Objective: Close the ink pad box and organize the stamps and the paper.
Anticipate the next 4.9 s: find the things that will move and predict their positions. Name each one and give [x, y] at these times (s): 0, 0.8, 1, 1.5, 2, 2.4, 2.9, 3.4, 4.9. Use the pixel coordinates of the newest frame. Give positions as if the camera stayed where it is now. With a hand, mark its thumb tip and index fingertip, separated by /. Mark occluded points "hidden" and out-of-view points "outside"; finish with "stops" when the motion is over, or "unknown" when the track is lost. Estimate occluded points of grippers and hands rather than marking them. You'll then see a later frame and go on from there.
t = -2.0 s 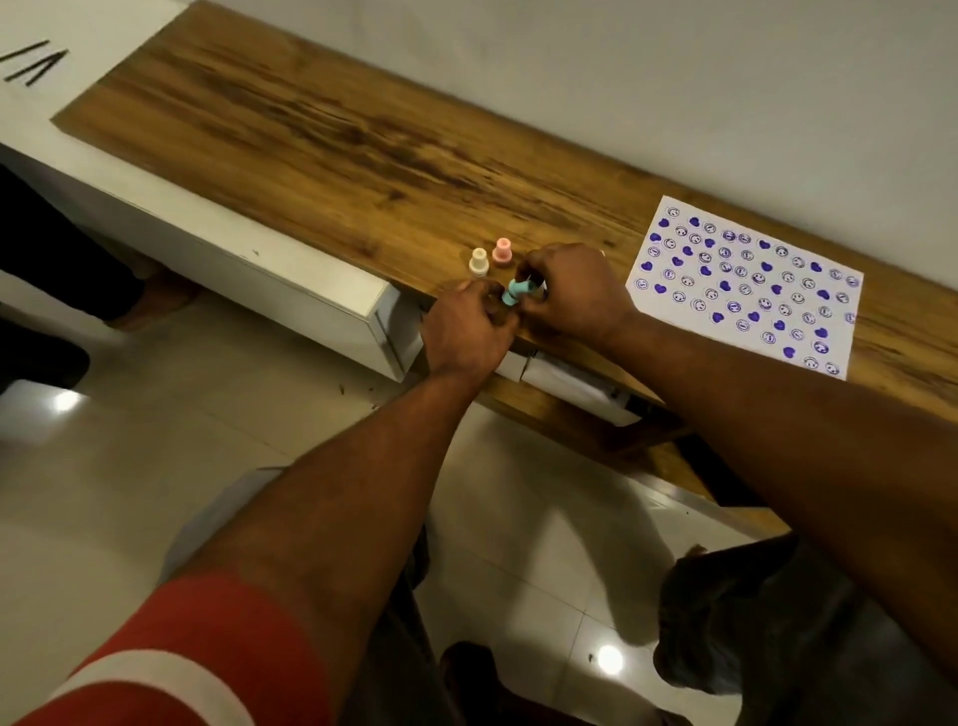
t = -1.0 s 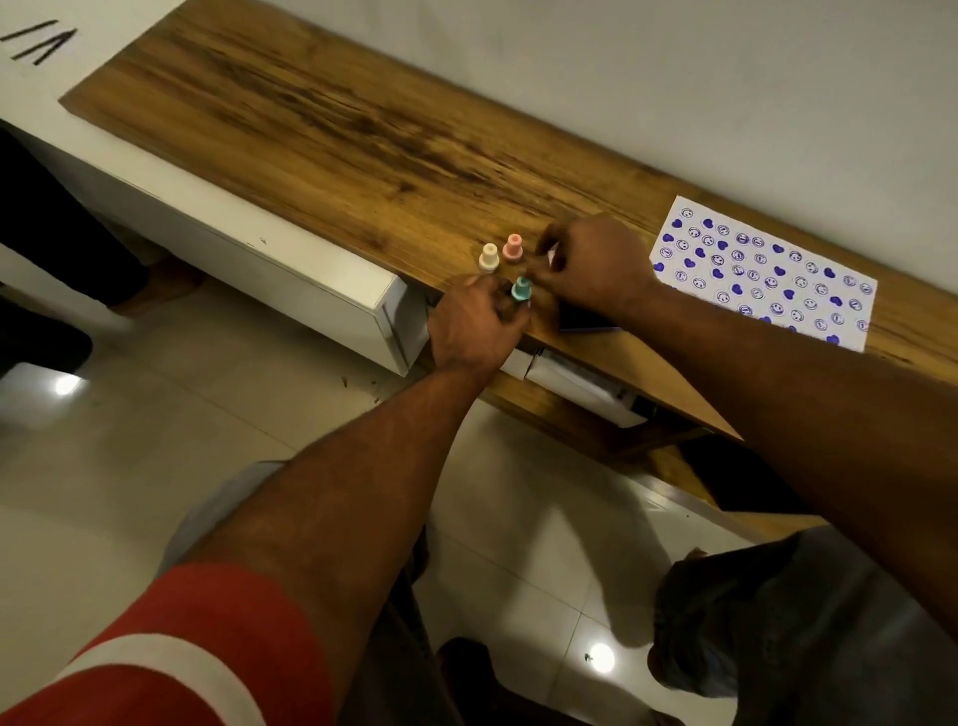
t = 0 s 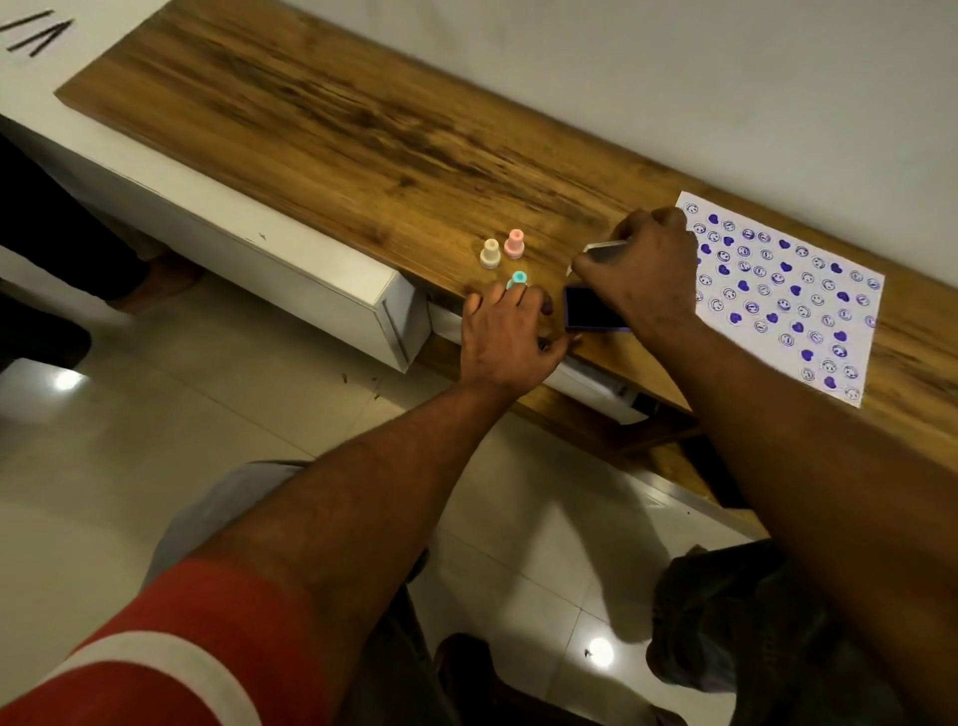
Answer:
pink stamp: [515, 242] [515, 242] [515, 242] [515, 242] [515, 242] [515, 242] [515, 242] [515, 242] [590, 148]
ink pad box with white lid: [597, 295] [593, 311] [593, 314] [593, 313] [584, 303] [595, 283] [623, 199] [639, 189] [646, 169]
left hand: [573, 331]/[541, 311] [566, 345]/[549, 318] [565, 347]/[549, 316] [566, 347]/[551, 316] [571, 349]/[544, 290] [589, 340]/[564, 284] [626, 256]/[589, 200] [643, 244]/[602, 199] [504, 255]/[490, 232]
right hand: [580, 255]/[619, 240] [559, 321]/[609, 314] [557, 324]/[607, 319] [563, 324]/[614, 316] [554, 326]/[603, 274] [568, 317]/[598, 256] [593, 234]/[627, 177] [612, 225]/[643, 164] [587, 156]/[598, 159]

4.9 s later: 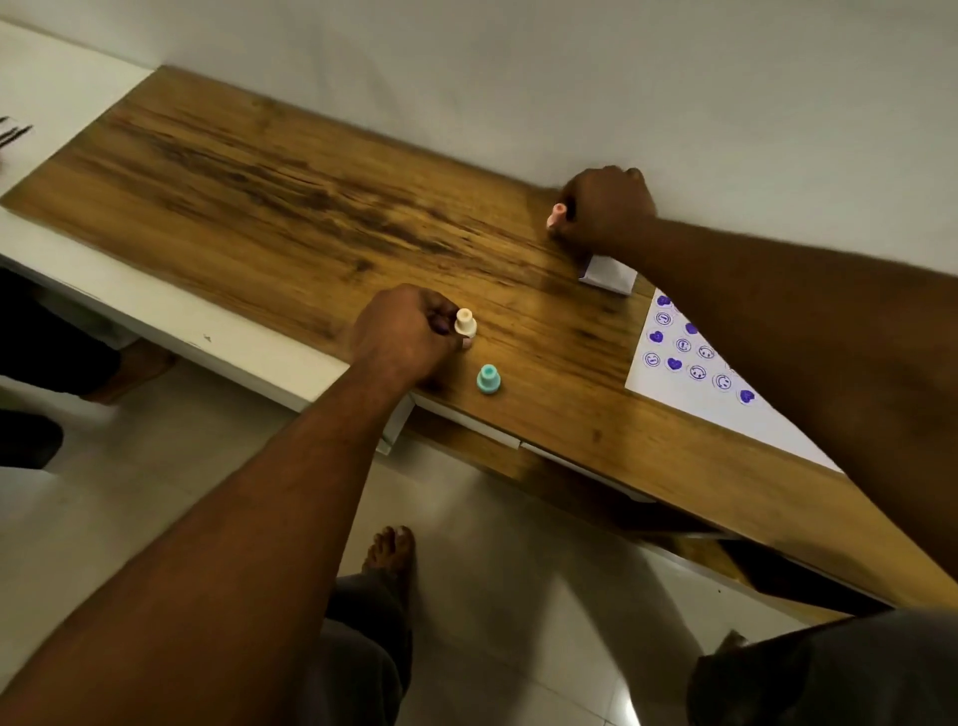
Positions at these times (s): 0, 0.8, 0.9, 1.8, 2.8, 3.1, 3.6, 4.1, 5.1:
blue stamp: [488, 379] [488, 379] [488, 379] [488, 379] [488, 379] [488, 379] [485, 362] [559, 251] [561, 258]
pink stamp: [557, 217] [582, 212] stops
cream stamp: [465, 323] [483, 308] [489, 306] [548, 241] [576, 219] [571, 232] stops
left hand: [473, 338]/[456, 312] [491, 324]/[473, 298] [496, 320]/[480, 294] [486, 313]/[476, 275] [475, 313]/[473, 276] [468, 314]/[468, 280] [464, 313]/[466, 279] [468, 312]/[467, 279] [600, 342]/[608, 310]
right hand: [558, 221]/[571, 221] [567, 209]/[581, 181] [537, 241]/[543, 219] [547, 240]/[562, 238] [564, 226]/[588, 214] [520, 317]/[532, 291] [480, 368]/[483, 343] [553, 255]/[575, 254] [828, 343]/[860, 326]

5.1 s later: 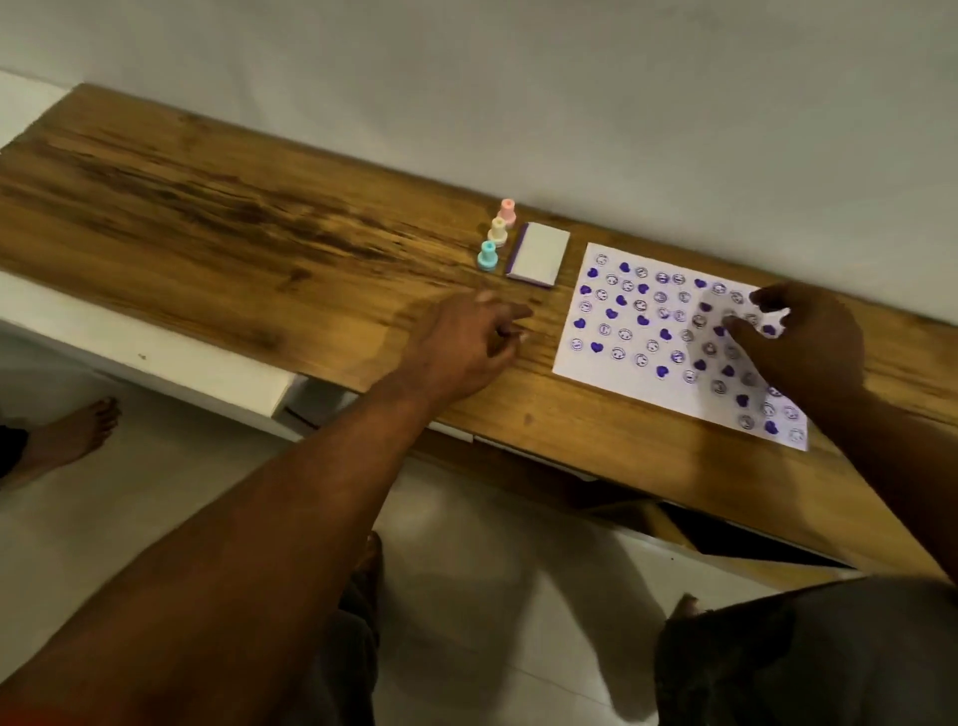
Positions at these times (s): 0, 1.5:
left hand: [524, 333]/[530, 302] [601, 344]/[594, 311]
right hand: [726, 318]/[754, 301] [766, 325]/[782, 299]

